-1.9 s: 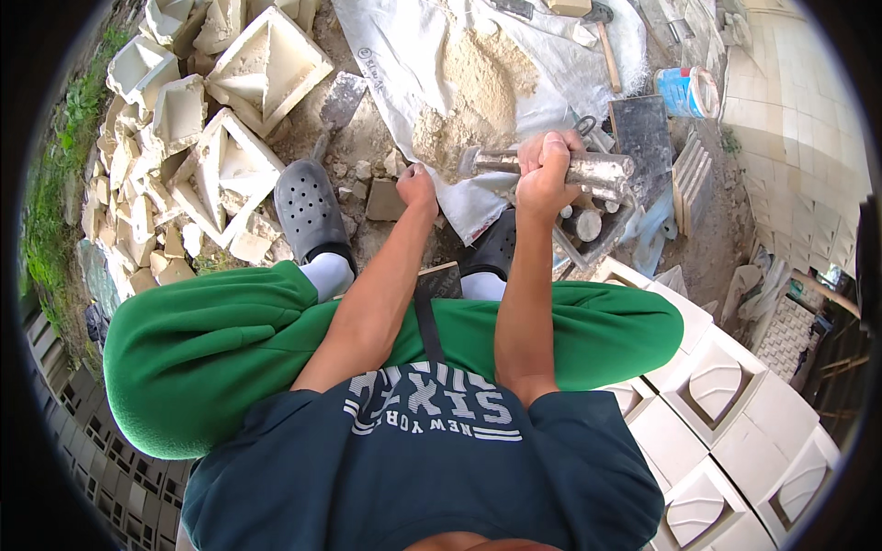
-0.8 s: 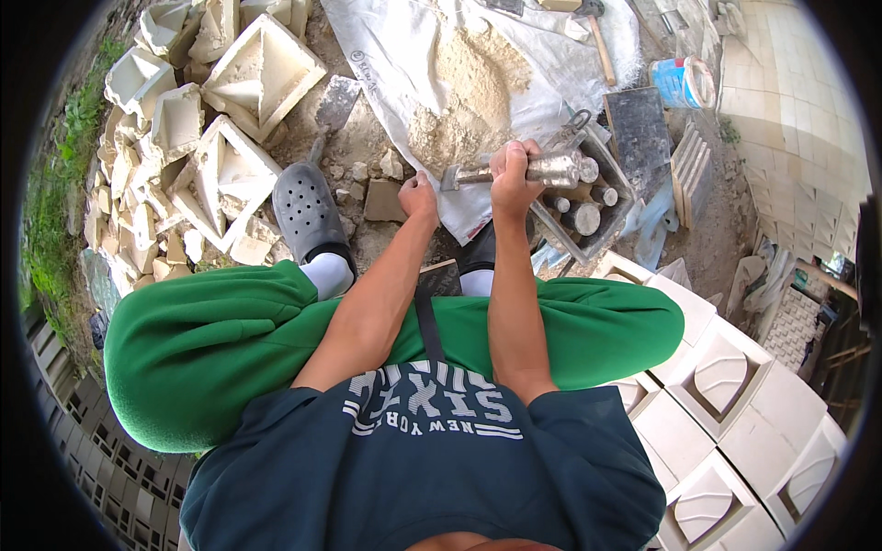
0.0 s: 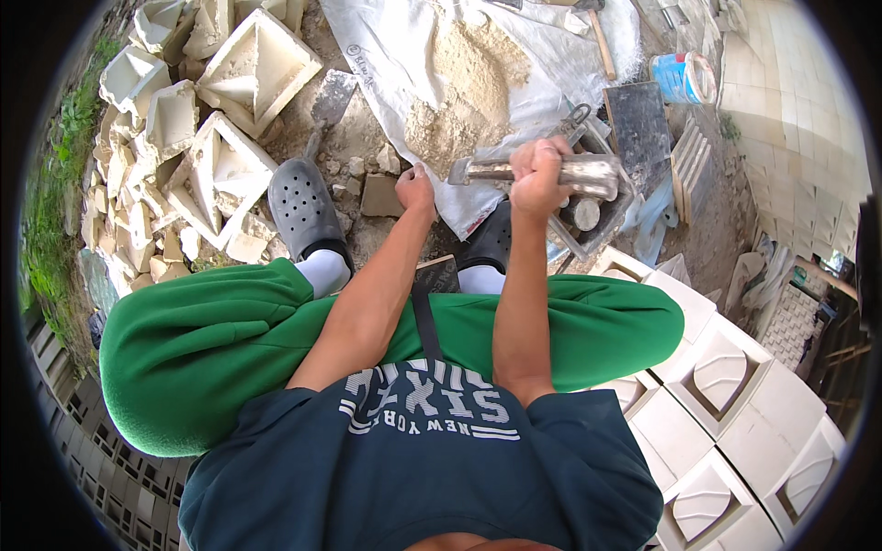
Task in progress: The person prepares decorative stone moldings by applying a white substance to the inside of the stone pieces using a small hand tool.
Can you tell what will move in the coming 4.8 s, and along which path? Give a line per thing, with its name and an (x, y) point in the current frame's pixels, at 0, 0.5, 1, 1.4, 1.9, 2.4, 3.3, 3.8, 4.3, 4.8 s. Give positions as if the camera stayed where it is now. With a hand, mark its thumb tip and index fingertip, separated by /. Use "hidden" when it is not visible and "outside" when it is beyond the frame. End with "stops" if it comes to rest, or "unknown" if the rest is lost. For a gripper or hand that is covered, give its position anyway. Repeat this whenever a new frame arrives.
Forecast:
metal tamping tool with flat head: (531, 172) (529, 139) (507, 143) (515, 164) (504, 154) (523, 154) (510, 143) (485, 139) (477, 97) (472, 91)
white woven sack: (469, 83) (467, 81) (468, 65) (466, 58) (472, 57) (461, 56) (464, 70) (466, 70) (471, 61) (475, 60)
left hand: (419, 164)/(420, 169) (422, 166)/(420, 168) (420, 165)/(416, 166) (405, 166)/(407, 167) (410, 158)/(413, 160) (404, 156)/(406, 156) (413, 163)/(414, 163) (413, 161)/(413, 161) (412, 153)/(407, 153) (409, 148)/(401, 147)
right hand: (533, 141)/(537, 162) (530, 111)/(531, 130) (513, 117)/(511, 136) (502, 140)/(496, 156) (496, 127)/(493, 149) (526, 126)/(524, 146) (514, 115)/(512, 136) (501, 112)/(498, 132) (500, 58)/(504, 77) (491, 51)/(492, 69)

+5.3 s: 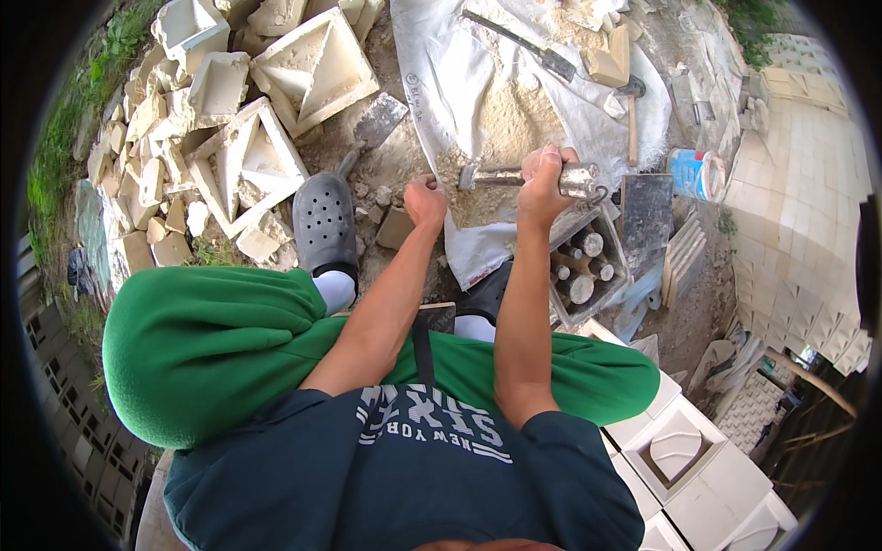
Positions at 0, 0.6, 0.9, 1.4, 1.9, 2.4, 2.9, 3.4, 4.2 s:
metal tamping tool with flat head: (528, 178) (544, 211) (570, 221) (574, 215) (558, 211) (539, 197) (531, 196) (535, 193) (546, 165)
left hand: (435, 187)/(430, 180) (442, 181)/(437, 177) (438, 183)/(434, 179) (439, 188)/(434, 185) (440, 186)/(433, 183) (440, 186)/(433, 184) (440, 187)/(433, 185) (439, 186)/(434, 182) (434, 170)/(426, 161)
right hand: (558, 147)/(557, 166) (591, 196)/(586, 213) (621, 207)/(615, 228) (625, 199)/(618, 220) (590, 191)/(584, 207) (577, 178)/(571, 196) (571, 176)/(563, 193) (563, 170)/(558, 189) (572, 136)/(572, 154)

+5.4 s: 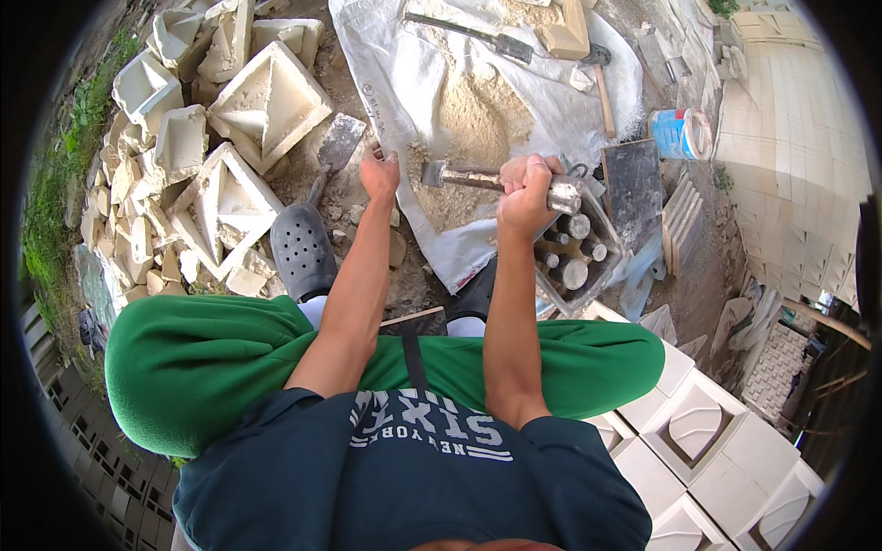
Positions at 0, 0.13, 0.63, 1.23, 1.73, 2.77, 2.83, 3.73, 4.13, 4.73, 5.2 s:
metal tamping tool with flat head: (500, 182) (525, 208) (583, 233) (539, 185) (525, 169) (563, 243) (547, 230) (525, 220) (521, 219) (523, 217) (526, 230)
white woven sack: (480, 114) (480, 113) (488, 126) (479, 118) (483, 118) (487, 136) stops
left hand: (394, 151)/(387, 148) (390, 143)/(381, 138) (396, 143)/(395, 140) (405, 172)/(402, 170) (412, 152)/(400, 135) (433, 203)/(441, 183) (435, 203)/(442, 183) (442, 203)/(447, 196) (439, 199)/(440, 193) (439, 202)/(442, 197) (433, 199)/(434, 193)
right hand: (536, 158)/(532, 180) (569, 186)/(566, 205) (607, 206)/(596, 222) (557, 149)/(548, 167) (541, 135)/(541, 160) (595, 220)/(590, 244) (570, 202)/(567, 224) (556, 199)/(553, 215) (548, 202)/(546, 218) (546, 198)/(546, 215) (547, 210)/(551, 228)

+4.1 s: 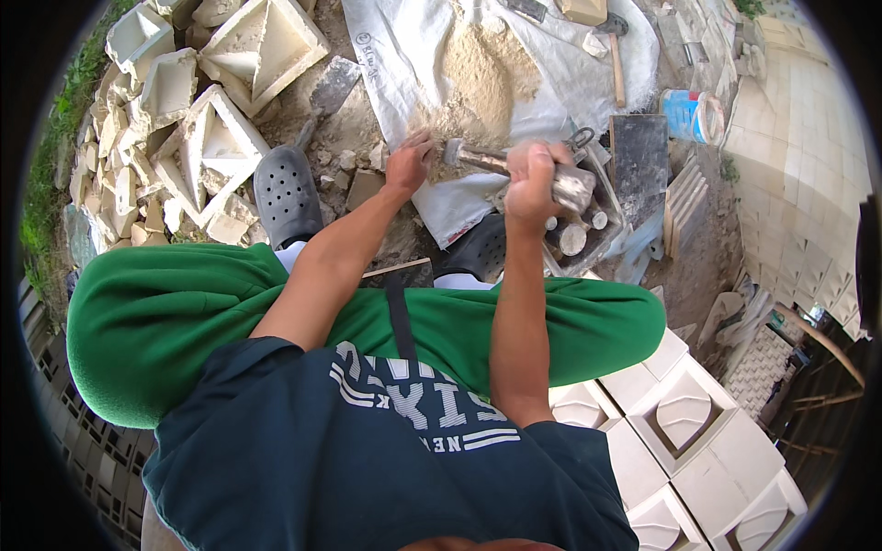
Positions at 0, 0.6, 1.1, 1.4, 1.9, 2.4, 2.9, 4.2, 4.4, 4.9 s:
metal tamping tool with flat head: (517, 167) (519, 166) (522, 179) (509, 162) (533, 179) (519, 184) (517, 189) (525, 175) (537, 187) (561, 211)
left hand: (431, 151)/(433, 145) (432, 155)/(435, 151) (425, 152)/(427, 146) (421, 153)/(423, 147) (421, 147)/(424, 143) (436, 155)/(442, 147) (425, 163)/(429, 153) (426, 163)/(428, 147) (431, 159)/(434, 150) (443, 167)/(444, 164)
right hand: (547, 150)/(544, 168) (545, 147)/(544, 165) (546, 159)/(549, 179) (523, 142)/(521, 157) (551, 158)/(546, 173) (529, 156)/(521, 172) (532, 168)/(530, 184) (541, 150)/(536, 164) (560, 164)/(555, 183) (595, 192)/(588, 212)

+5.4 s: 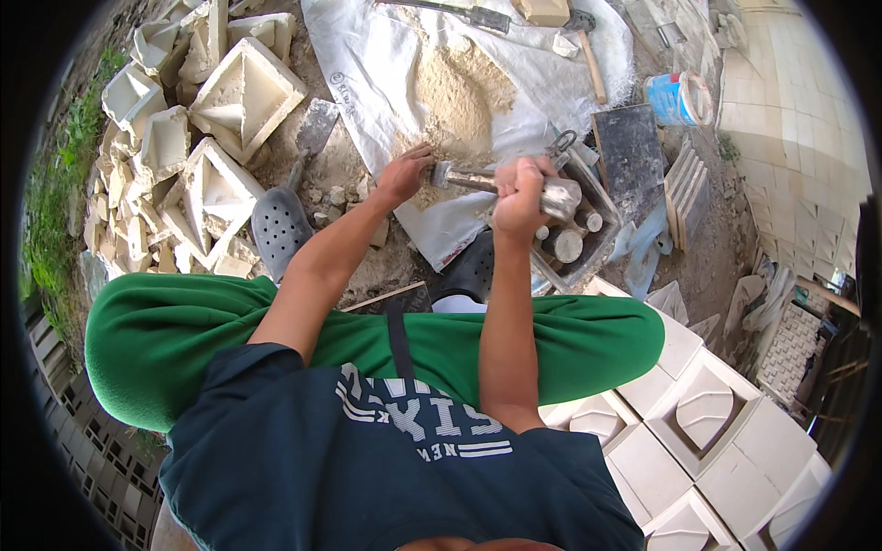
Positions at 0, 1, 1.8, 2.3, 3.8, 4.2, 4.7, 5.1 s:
metal tamping tool with flat head: (502, 186) (481, 166) (483, 177) (484, 184) (487, 181) (482, 180) (503, 198) (502, 201)
left hand: (423, 166)/(432, 156) (407, 165)/(410, 159) (408, 178)/(412, 165) (406, 178)/(411, 166) (409, 187)/(406, 166) (412, 198)/(402, 171) (411, 201)/(405, 171) (418, 206)/(405, 173)
right hand: (534, 163)/(532, 184) (487, 145)/(488, 168) unknown

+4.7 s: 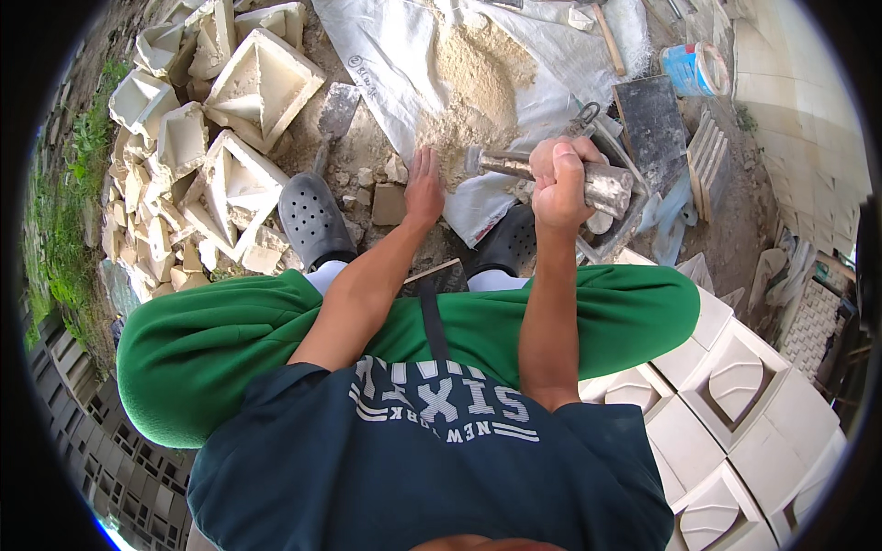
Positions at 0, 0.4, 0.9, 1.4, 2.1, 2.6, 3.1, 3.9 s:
metal tamping tool with flat head: (543, 172) (541, 175) (529, 187) (515, 173) (532, 204) (511, 252) (499, 267) (541, 160)
left hand: (441, 182)/(433, 153) (449, 187)/(433, 155) (454, 194)/(434, 155) (451, 190)/(435, 154) (448, 178)/(445, 181) (471, 177)/(486, 183) (484, 165)/(505, 169) (524, 179)/(514, 153)
right hand: (553, 148)/(554, 171) (553, 151)/(553, 174) (530, 158)/(537, 180) (513, 150)/(512, 166) (594, 227)/(601, 213) (544, 304)/(548, 272) (558, 214)/(560, 181) (536, 134)/(531, 151)

